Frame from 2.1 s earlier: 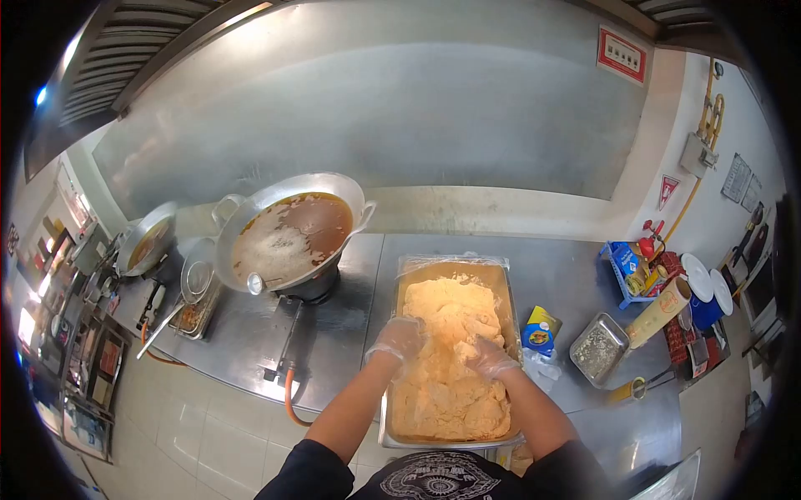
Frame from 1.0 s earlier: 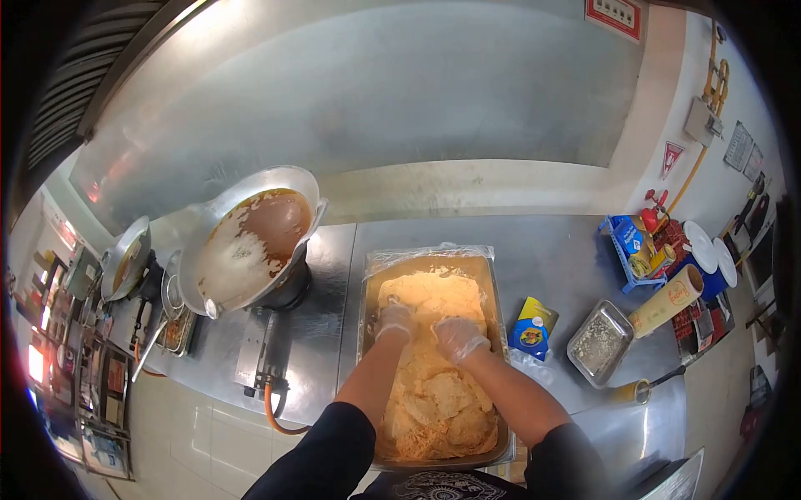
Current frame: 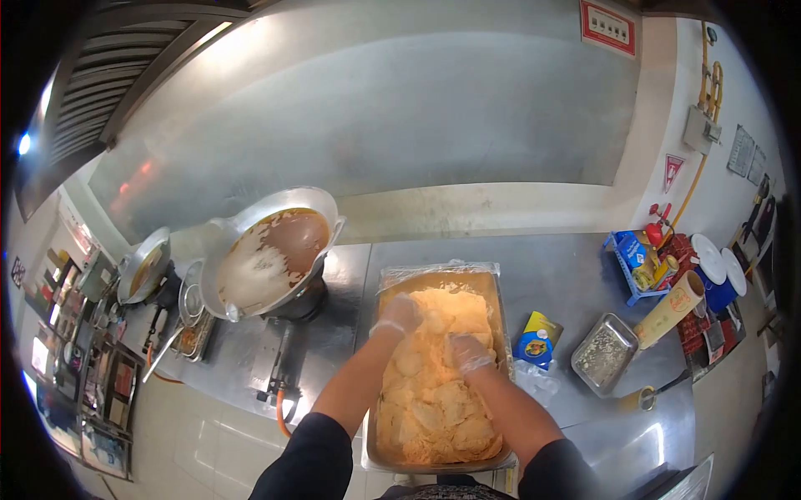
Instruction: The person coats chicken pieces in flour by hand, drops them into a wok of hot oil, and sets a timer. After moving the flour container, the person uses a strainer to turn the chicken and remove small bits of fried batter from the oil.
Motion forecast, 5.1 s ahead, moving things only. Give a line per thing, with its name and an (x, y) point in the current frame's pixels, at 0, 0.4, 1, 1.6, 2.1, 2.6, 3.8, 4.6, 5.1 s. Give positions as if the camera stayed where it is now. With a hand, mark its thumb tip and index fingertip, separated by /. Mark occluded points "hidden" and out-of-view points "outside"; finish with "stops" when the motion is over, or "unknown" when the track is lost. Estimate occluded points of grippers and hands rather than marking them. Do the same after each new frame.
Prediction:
left hand: (413, 318)/(409, 316) (414, 334)/(415, 321) (408, 338)/(403, 327) (408, 375)/(402, 364) (410, 394)/(404, 380) (404, 402)/(400, 394) (416, 435)/(416, 418) (383, 416)/(391, 399) (407, 412)/(400, 402)
right hand: (453, 345)/(449, 343) (459, 358)/(459, 351) (468, 321)/(468, 319) (449, 320)/(449, 315) (437, 311)/(437, 305) (452, 319)/(447, 313) (440, 394)/(455, 383) (485, 395)/(493, 384) (444, 423)/(462, 419)

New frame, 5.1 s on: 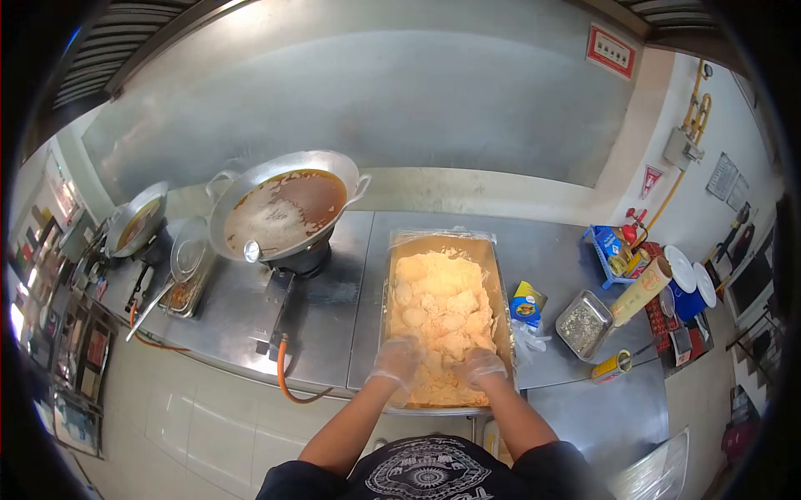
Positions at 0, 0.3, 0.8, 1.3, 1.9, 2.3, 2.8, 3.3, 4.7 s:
left hand: (424, 351)/(415, 344) (430, 352)/(421, 351) (437, 363)/(424, 356) (442, 367)/(429, 363) (434, 368)/(426, 360) (425, 376)/(414, 362) (398, 382)/(396, 377) (385, 367)/(389, 360) (361, 358)/(363, 345)
right hand: (456, 363)/(470, 362) (467, 340)/(471, 339) (481, 335)/(486, 332) (460, 346)/(465, 342) (475, 346)/(479, 340) (474, 378)/(483, 370) (469, 372)/(481, 368) (479, 381)/(491, 373) (420, 375)/(433, 374)

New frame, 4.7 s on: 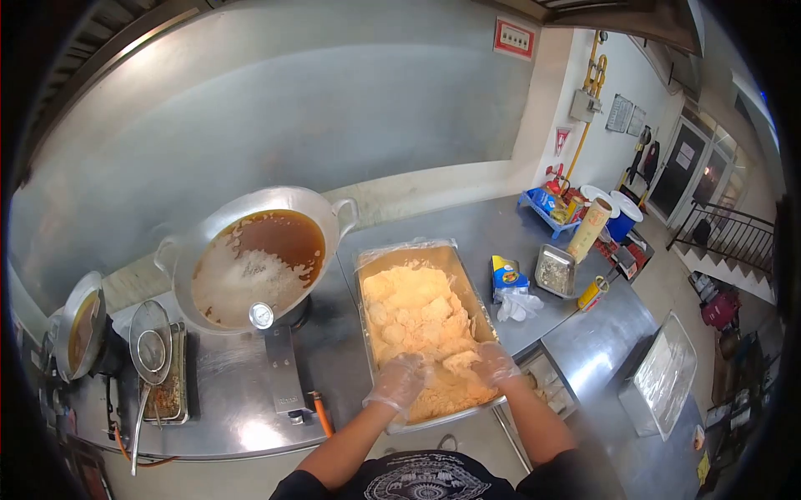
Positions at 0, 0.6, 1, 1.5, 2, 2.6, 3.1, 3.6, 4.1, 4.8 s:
flour-coated chicken piece: hidden hidden hidden hidden hidden hidden (452, 386) (450, 359) (422, 348) (429, 337)
flour-coated chicken piece: (461, 362) (459, 372) (476, 365) (482, 364) (490, 356) (482, 351) (480, 351) (482, 350) (478, 353) (483, 358)
left hand: (427, 371)/(418, 360) (423, 356)/(414, 345) (439, 366)/(429, 354) (424, 370)/(421, 366) (446, 362)/(443, 358) (463, 377)/(460, 363) (466, 396)/(464, 382) (448, 353)/(446, 352) (418, 352)/(407, 334) (418, 348)/(420, 345)
right hand: (470, 363)/(477, 357) (466, 373)/(472, 362) (482, 366)/(484, 359) (489, 369)/(490, 361) (492, 363)/(487, 355) (486, 361)/(488, 356) (484, 360)/(488, 355) (483, 360)/(487, 352) (483, 361)/(491, 356) (482, 368)/(490, 366)

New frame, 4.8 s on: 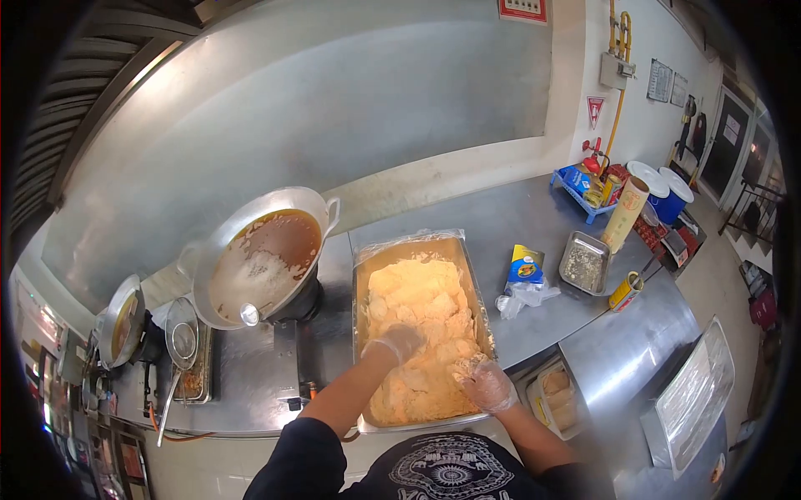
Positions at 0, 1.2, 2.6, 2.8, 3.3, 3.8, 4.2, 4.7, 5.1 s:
flour-coated chicken piece: (423, 337) (387, 345) (421, 387) (424, 379) (395, 351) (389, 368) (388, 372) stops
flour-coated chicken piece: (466, 369) (460, 358) (466, 358) (461, 358) (469, 352) (479, 355) (453, 388) (437, 392) (422, 399)
left hand: (410, 348)/(414, 345) (389, 335)/(380, 326) (416, 386)/(423, 371) (415, 381)/(422, 365) (389, 350)/(390, 334) (380, 363)/(380, 347) (374, 370)/(375, 354) stops
right hand: (461, 380)/(473, 378) (461, 368)/(467, 360) (467, 366)/(471, 364) (468, 367)/(467, 364) (473, 366)/(473, 356) (480, 363)/(484, 361) (467, 389)/(470, 381) (436, 394)/(446, 390) (434, 400)/(440, 398)

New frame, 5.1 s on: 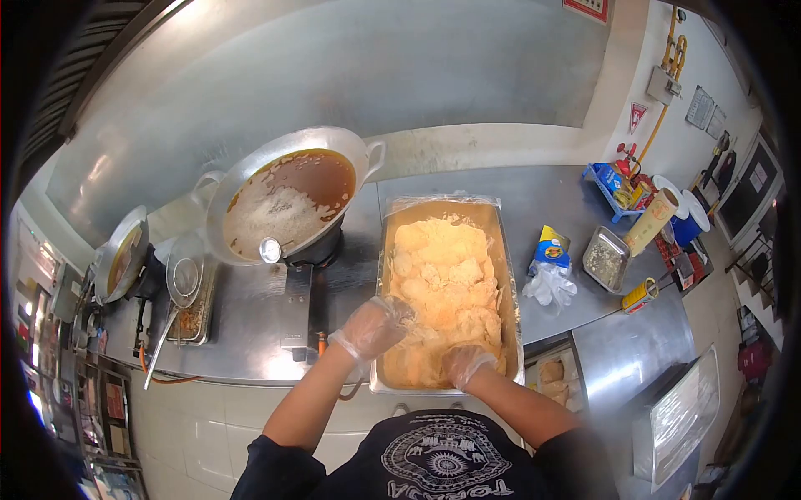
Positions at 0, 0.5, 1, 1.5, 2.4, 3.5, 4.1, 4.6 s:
flour-coated chicken piece: (418, 332) (414, 319) (433, 317) (443, 323) (436, 321) (412, 292) (203, 214) (228, 239)
flour-coated chicken piece: (441, 364) (477, 326) (486, 330) (490, 337) (488, 329) (496, 310) (341, 170) (299, 208)
left hand: (407, 328)/(408, 315) (404, 317)/(407, 301) (423, 318)/(426, 304) (437, 313)/(436, 311) (430, 324)/(435, 309) (399, 285)/(406, 270) (194, 183)/(202, 171) (218, 224)/(222, 217)
right hand: (453, 366)/(458, 365) (486, 334)/(490, 329) (500, 333)/(507, 328) (505, 336)/(507, 329) (503, 330)/(505, 324) (513, 307)/(515, 299) (362, 131)/(358, 127) (307, 184)/(308, 184)

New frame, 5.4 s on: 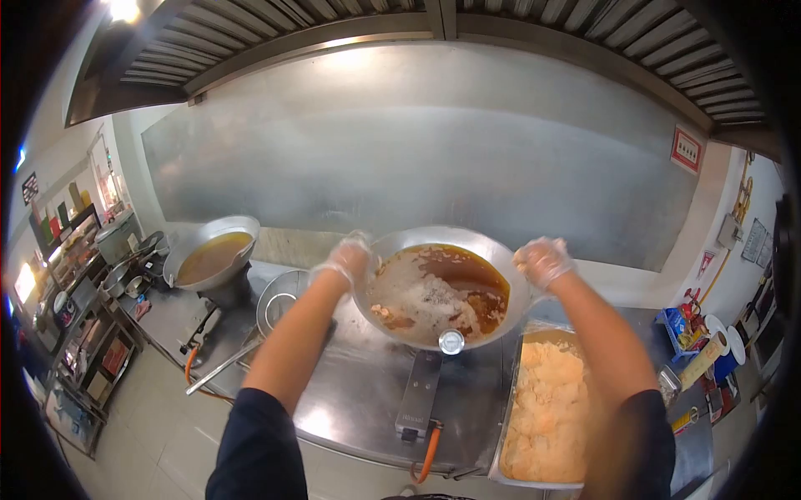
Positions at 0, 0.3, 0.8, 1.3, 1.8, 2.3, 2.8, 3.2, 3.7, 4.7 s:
flour-coated chicken piece: hidden hidden (578, 430) (589, 425) (587, 432) (591, 455) (573, 452) (578, 445) (581, 435) (590, 433)
left hand: (366, 270)/(365, 262) (452, 302)/(448, 279) (551, 441)/(548, 427) (540, 447)/(539, 436) (534, 435)/(538, 427) (546, 419)/(540, 415) (551, 430)/(551, 425) (558, 428)/(559, 424) (561, 428)/(568, 424) (561, 416)/(565, 412)
right hand: (526, 265)/(520, 266) (616, 309)/(615, 309) (581, 430)/(581, 419) (597, 422)/(596, 421) (598, 432)/(599, 429) (594, 463)/(596, 459) (584, 454)/(581, 451) (588, 443)/(587, 437) (587, 434)/(591, 428) (595, 437)/(599, 437)

